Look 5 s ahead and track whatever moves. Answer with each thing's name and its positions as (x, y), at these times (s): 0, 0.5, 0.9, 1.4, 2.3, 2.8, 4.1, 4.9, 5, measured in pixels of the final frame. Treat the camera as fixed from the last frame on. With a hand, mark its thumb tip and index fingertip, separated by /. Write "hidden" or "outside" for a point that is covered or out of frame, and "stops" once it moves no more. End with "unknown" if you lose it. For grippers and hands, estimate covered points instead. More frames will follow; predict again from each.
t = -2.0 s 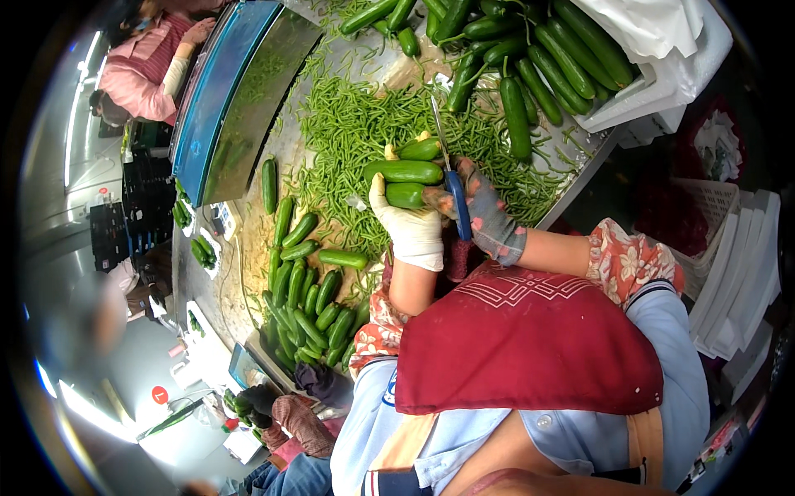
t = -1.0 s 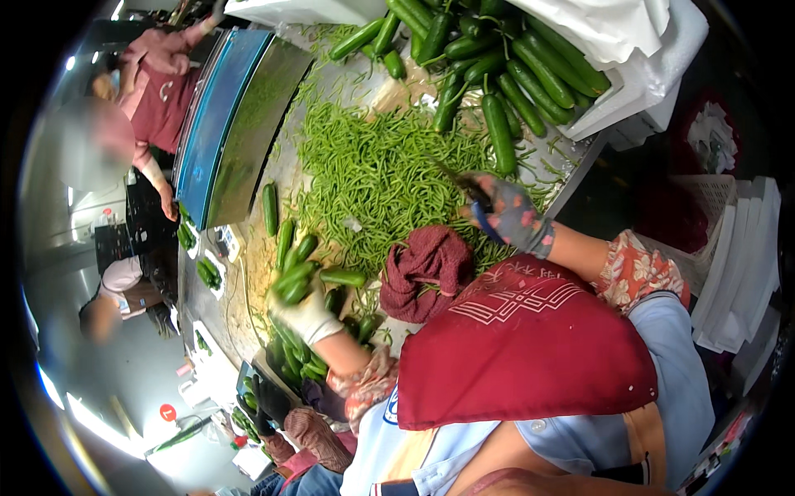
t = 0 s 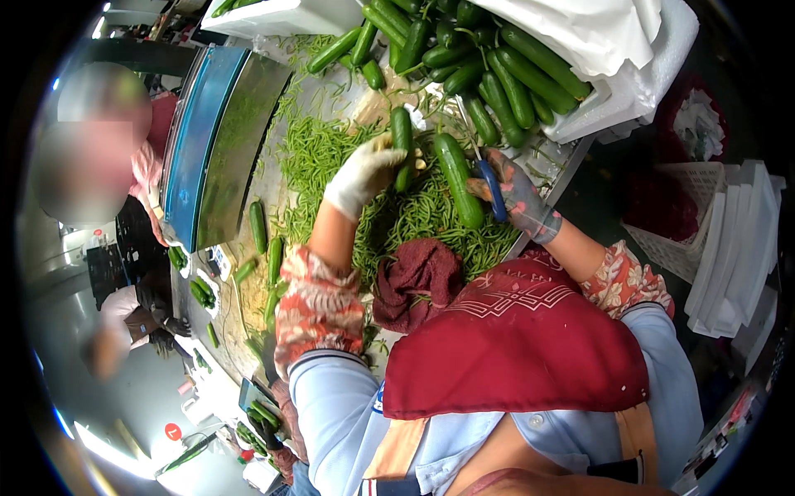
blue-handled scissors: (484, 167) (451, 196) (441, 212) (446, 217) (440, 207) (430, 222) (480, 212) (524, 206) (525, 203)
green cucumber: (402, 146) (387, 221) (396, 222) (400, 215) (413, 218) (410, 216) (293, 270) hidden hidden
long green cucumber: (458, 180) (402, 204) (409, 208) (415, 206) (418, 202) (410, 198) (302, 287) hidden hidden
pair of green cucumbers: hidden (490, 115) (490, 115) (490, 115) (490, 115) (490, 115) (490, 115) (500, 96) (498, 92)
left hand: (406, 151)/(420, 137) (370, 188)/(404, 177) (369, 196)/(401, 188) (369, 191)/(400, 185) (383, 189)/(421, 183) (387, 187)/(416, 183) (320, 296)/(286, 277) (529, 105)/(469, 82) (527, 103)/(466, 83)
right hand: (477, 178)/(476, 156) (455, 204)/(437, 184) (437, 229)/(431, 195) (441, 230)/(434, 198) (439, 220)/(424, 190) (422, 223)/(415, 188) (480, 218)/(465, 206) (523, 208)/(510, 194) (517, 212)/(512, 201)

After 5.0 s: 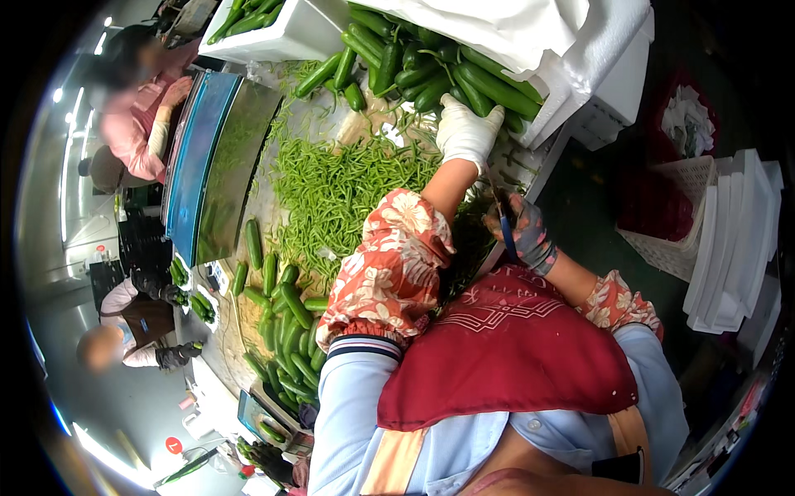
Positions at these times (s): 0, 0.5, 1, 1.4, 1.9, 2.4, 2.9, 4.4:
blue-handled scissors: (502, 211) (494, 206) (454, 208) (425, 211) (447, 203) (442, 215) (442, 212) (435, 228)
pair of green cucumbers: (470, 105) (394, 181) (383, 205) (401, 217) (398, 210) (394, 205) (383, 204) (370, 262)
left hand: (500, 114)/(442, 99) (385, 170)/(413, 168) (366, 186)/(394, 184) (395, 189)/(415, 187) (373, 184)/(403, 189) (363, 179)/(399, 181) (360, 184)/(382, 178) (374, 281)/(341, 228)
right hand: (494, 220)/(489, 210) (509, 190)/(493, 201) (452, 205)/(437, 199) (417, 225)/(407, 190) (436, 215)/(432, 193) (425, 226)/(422, 188) (454, 204)/(432, 198) (452, 247)/(435, 215)

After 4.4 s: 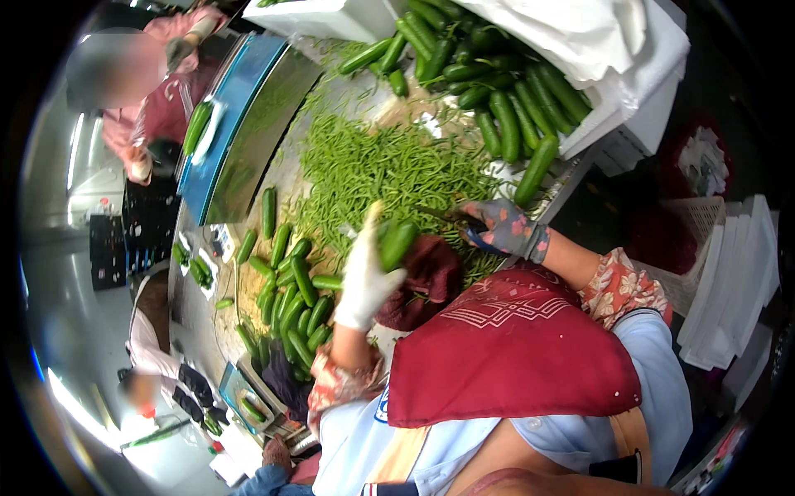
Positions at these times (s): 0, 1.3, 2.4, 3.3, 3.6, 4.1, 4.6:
blue-handled scissors: (462, 221) (527, 201) (495, 207) (452, 201) (439, 211) stops
pair of green cucumbers: hidden (453, 141) (407, 214) (415, 208) stops
left hand: (392, 266)/(369, 207) (458, 168)/(455, 151) (408, 222)/(423, 199) (387, 187)/(429, 187) (390, 186)/(429, 182) stops
right hand: (478, 241)/(462, 209) (540, 195)/(520, 193) (497, 229)/(487, 209) (440, 213)/(435, 192) (431, 225)/(425, 194) (436, 217)/(431, 189) (439, 220)/(433, 189)

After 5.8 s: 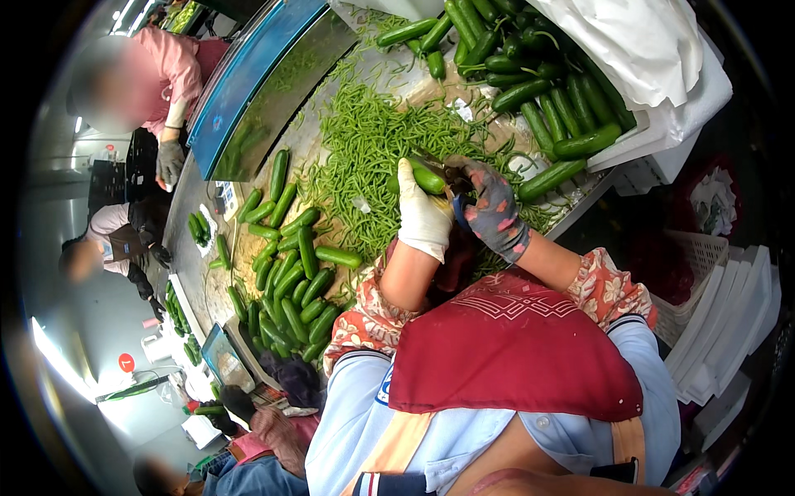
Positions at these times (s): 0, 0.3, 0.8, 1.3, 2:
blue-handled scissors: (452, 188) (448, 210) (469, 189) (489, 206) (522, 207)
pair of green cucumbers: (424, 177) (428, 174) (384, 180) hidden hidden
left hand: (399, 160)/(437, 156) (397, 158)/(433, 158) (351, 169)/(381, 167) (285, 184)/(301, 160) (515, 43)/(507, 27)
right hand: (458, 194)/(449, 166) (452, 210)/(446, 180) (466, 203)/(469, 179) (492, 196)/(484, 196) (538, 190)/(520, 185)

